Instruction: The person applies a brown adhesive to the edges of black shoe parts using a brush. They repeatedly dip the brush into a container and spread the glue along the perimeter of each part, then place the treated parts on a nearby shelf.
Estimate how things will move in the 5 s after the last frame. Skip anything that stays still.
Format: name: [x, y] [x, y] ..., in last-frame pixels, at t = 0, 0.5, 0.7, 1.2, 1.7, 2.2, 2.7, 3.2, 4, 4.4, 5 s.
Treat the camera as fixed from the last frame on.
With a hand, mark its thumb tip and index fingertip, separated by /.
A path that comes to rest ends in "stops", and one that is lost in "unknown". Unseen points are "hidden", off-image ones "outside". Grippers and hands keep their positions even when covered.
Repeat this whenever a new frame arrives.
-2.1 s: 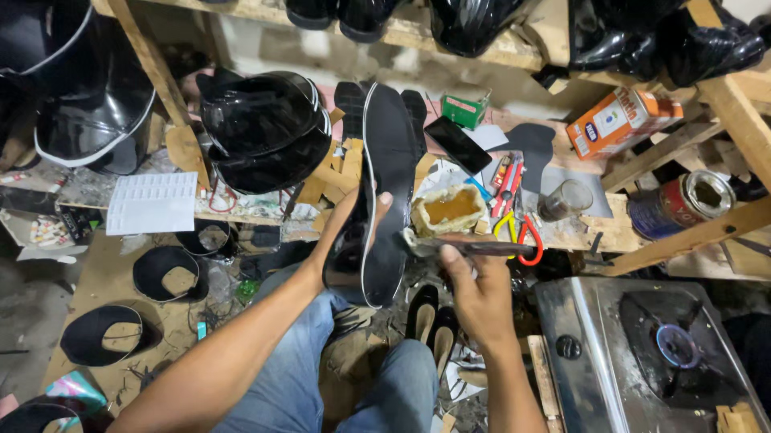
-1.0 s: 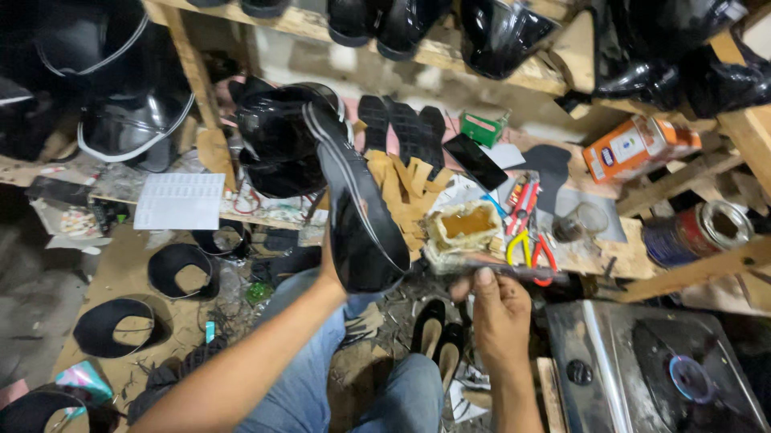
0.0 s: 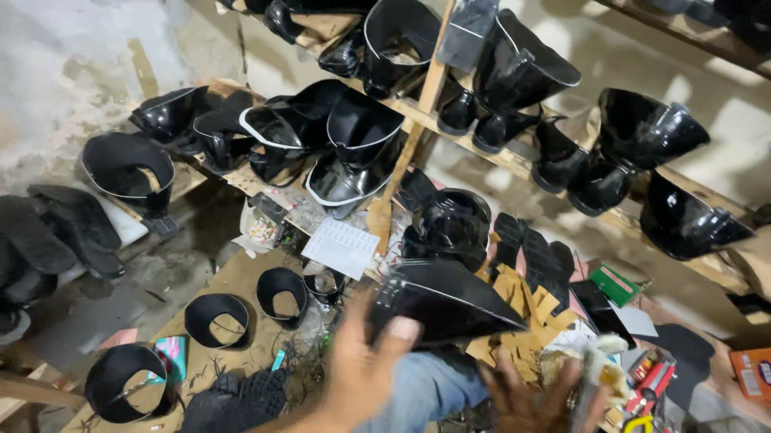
glue brush: [590, 391] [569, 396] [579, 422] [570, 432] outside outside [662, 415] outside outside outside outside
black shoe upper with white trim: [440, 307] [218, 126] [263, 106] [293, 109] [292, 120] [292, 120] hidden hidden hidden hidden hidden
black shoe upper with white trim: [455, 220] [455, 220] [455, 220] [455, 220] [455, 220] [428, 216] [336, 247] [400, 361] [529, 396] [518, 420] outside
left hand: [405, 329]/[394, 288] [219, 173]/[164, 154] [261, 139]/[211, 115] [289, 144]/[241, 104] [433, 256]/[419, 206] [417, 253]/[391, 214] [372, 345]/[378, 331] [468, 394]/[478, 365] [541, 413]/[562, 379] [544, 397]/[558, 367] [561, 405]/[581, 390]
right hand: outside/[593, 380] [573, 406]/[566, 374] [568, 428]/[572, 394] outside/[591, 431] outside/[598, 430] outside [644, 411]/[654, 429] outside outside outside outside

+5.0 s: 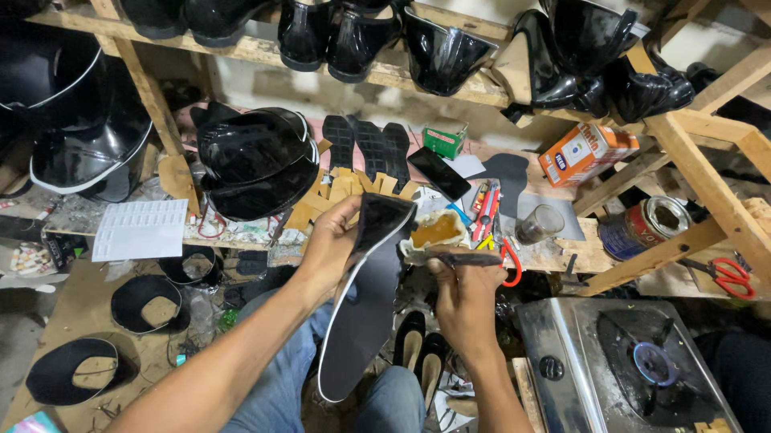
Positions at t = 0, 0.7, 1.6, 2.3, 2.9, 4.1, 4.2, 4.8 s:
glue brush: [455, 257] [463, 266] [445, 217] [453, 247] [445, 240] [462, 234] [460, 235] [457, 250]
black shoe upper with white trim: [364, 289] [351, 269] [351, 275] [360, 267] [348, 253] [304, 237] [306, 237] [318, 234]
left hand: [374, 230]/[383, 210] [366, 214]/[361, 187] [363, 264]/[347, 267] [377, 253]/[363, 252] [368, 234]/[370, 237] [353, 248]/[362, 246] [358, 248]/[362, 255] [371, 240]/[381, 249]
right hand: [434, 265]/[432, 254] [442, 266]/[441, 261] [432, 226]/[442, 232] [431, 253]/[429, 239] [427, 248]/[423, 235] [447, 245]/[451, 236] [444, 248]/[451, 256] [446, 257]/[439, 243]

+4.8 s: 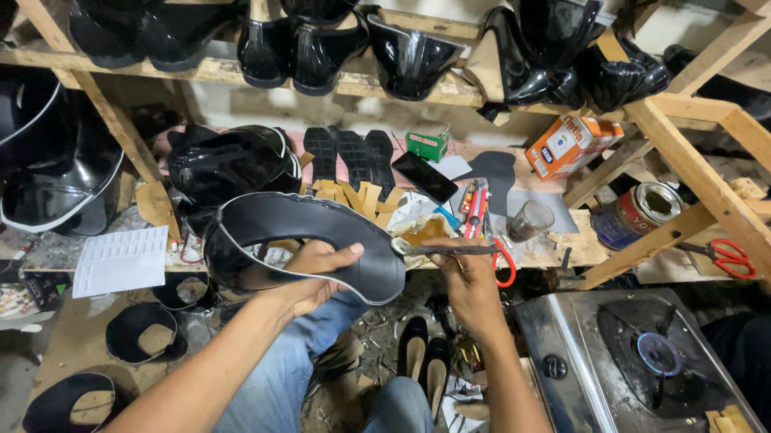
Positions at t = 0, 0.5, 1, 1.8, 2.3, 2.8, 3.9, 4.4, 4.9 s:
glue brush: [446, 249] [457, 252] [442, 259] [441, 221] [463, 237] [457, 260] [434, 270] [448, 288] [440, 282]
black shoe upper with white trim: [306, 247] [310, 285] [312, 287] [323, 282] [335, 266] [349, 252] [342, 258] [329, 248] [369, 209]
left hand: [359, 247]/[370, 255] [344, 233]/[358, 251] [334, 235]/[350, 247] [345, 268]/[347, 257] [357, 258]/[355, 259] [374, 239]/[364, 242] [368, 250]/[351, 259] [333, 230]/[335, 218] [339, 299]/[323, 247]
right hand: [436, 257]/[428, 244] [445, 255]/[434, 258] [434, 265]/[424, 270] [430, 233]/[442, 241] [441, 239]/[432, 254] [436, 266]/[429, 257] [420, 273]/[419, 260] [425, 299]/[434, 271] [359, 298]/[458, 264]

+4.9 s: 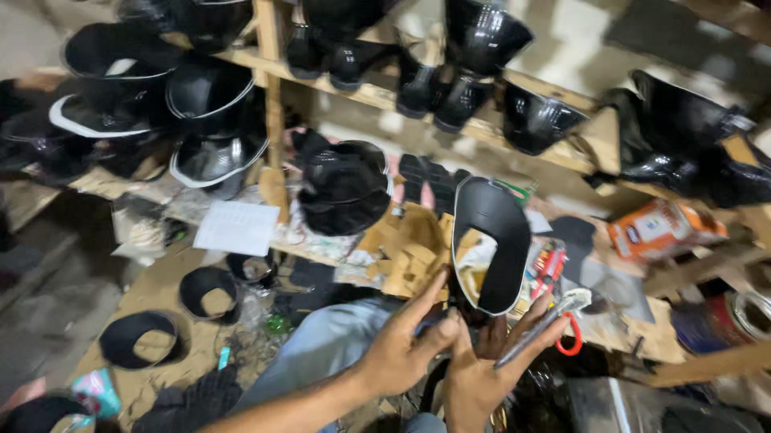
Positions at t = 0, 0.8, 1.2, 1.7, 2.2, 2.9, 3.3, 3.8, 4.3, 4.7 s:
glue brush: [540, 330] [498, 285] [517, 313] [538, 327] [520, 329] [536, 362] [530, 364] [531, 346] [539, 316] [514, 262]
black shoe upper with white trim: [489, 247] outside outside outside [427, 143] [594, 92] [580, 87] [558, 92] stops
left hand: [448, 319]/[437, 269] outside [154, 100]/[47, 56] [3, 47]/outside [338, 242]/[389, 182] [594, 87]/[615, 102] [540, 79]/[607, 95] [375, 185]/[375, 153] [320, 182]/[303, 136] [300, 193]/[278, 172]
right hand: [456, 323]/[561, 319] [479, 285]/[497, 262] [510, 294]/[511, 271] [524, 308]/[534, 289] [496, 337]/[526, 319] [515, 367]/[541, 350] [509, 367]/[533, 350] [510, 348]/[529, 330] [519, 304]/[528, 296] [501, 269]/[512, 277]

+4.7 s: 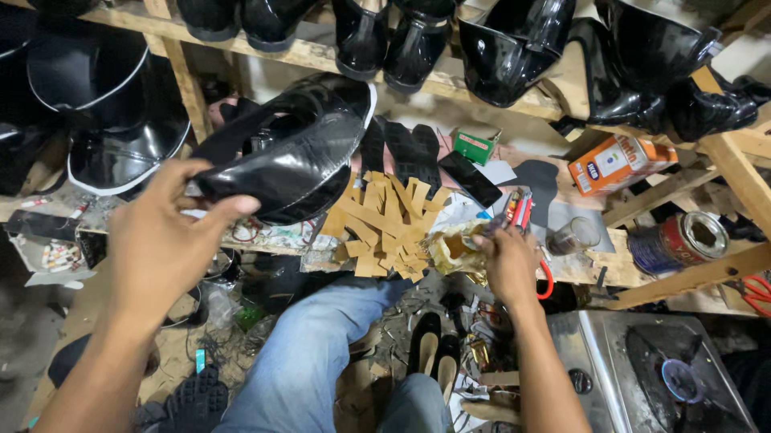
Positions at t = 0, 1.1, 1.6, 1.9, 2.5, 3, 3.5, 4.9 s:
glue brush: [492, 229] [530, 284] [500, 295] [508, 290] [503, 300] [502, 240] [522, 255] [523, 263]
black shoe upper with white trim: [289, 144] [415, 262] [392, 307] [399, 301] [354, 299] [364, 294] [382, 284] [373, 260]
left hand: [243, 200]/[210, 176] [428, 278]/[430, 243] [417, 269]/[422, 236] [421, 283]/[424, 239] [411, 257]/[403, 219] [409, 256]/[393, 227] [423, 280]/[415, 229] [432, 272]/[429, 272]
right hand: [480, 238]/[491, 244] [505, 286]/[508, 270] [488, 305]/[487, 289] [488, 296]/[494, 278] [481, 308]/[476, 294] [490, 252]/[495, 256] [503, 260]/[495, 265] [497, 262]/[488, 249]

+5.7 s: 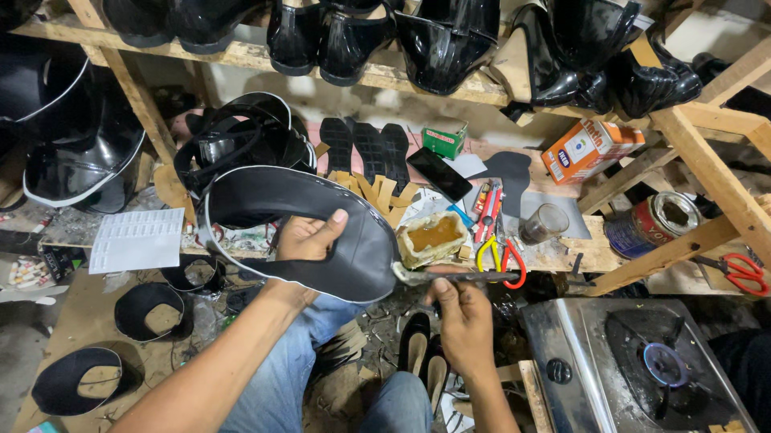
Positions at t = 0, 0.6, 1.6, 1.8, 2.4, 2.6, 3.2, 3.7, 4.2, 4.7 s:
glue brush: [458, 277] [473, 234] [467, 232] [438, 225] [470, 243] [466, 252] [429, 293] [464, 282] [427, 311] [476, 289]
black shoe upper with white trim: [299, 235] [305, 257] [305, 255] [305, 265] [341, 265] [347, 262] [337, 223] [351, 253] [333, 234] [385, 206]
left hand: [343, 214]/[354, 214] [349, 244]/[347, 246] [320, 211]/[330, 212] [346, 253]/[348, 249] [365, 267]/[342, 266] [377, 253]/[344, 256] [359, 217]/[334, 229] [367, 239]/[372, 230] [335, 213]/[340, 203] [334, 229]/[330, 199]
right hand: [438, 282]/[427, 278] [452, 237]/[447, 241] [446, 241]/[448, 242] [438, 232]/[445, 232] [455, 249]/[453, 260] [452, 256]/[441, 246] [412, 301]/[407, 286] [434, 280]/[431, 263] [413, 325]/[405, 305] [393, 292]/[472, 249]

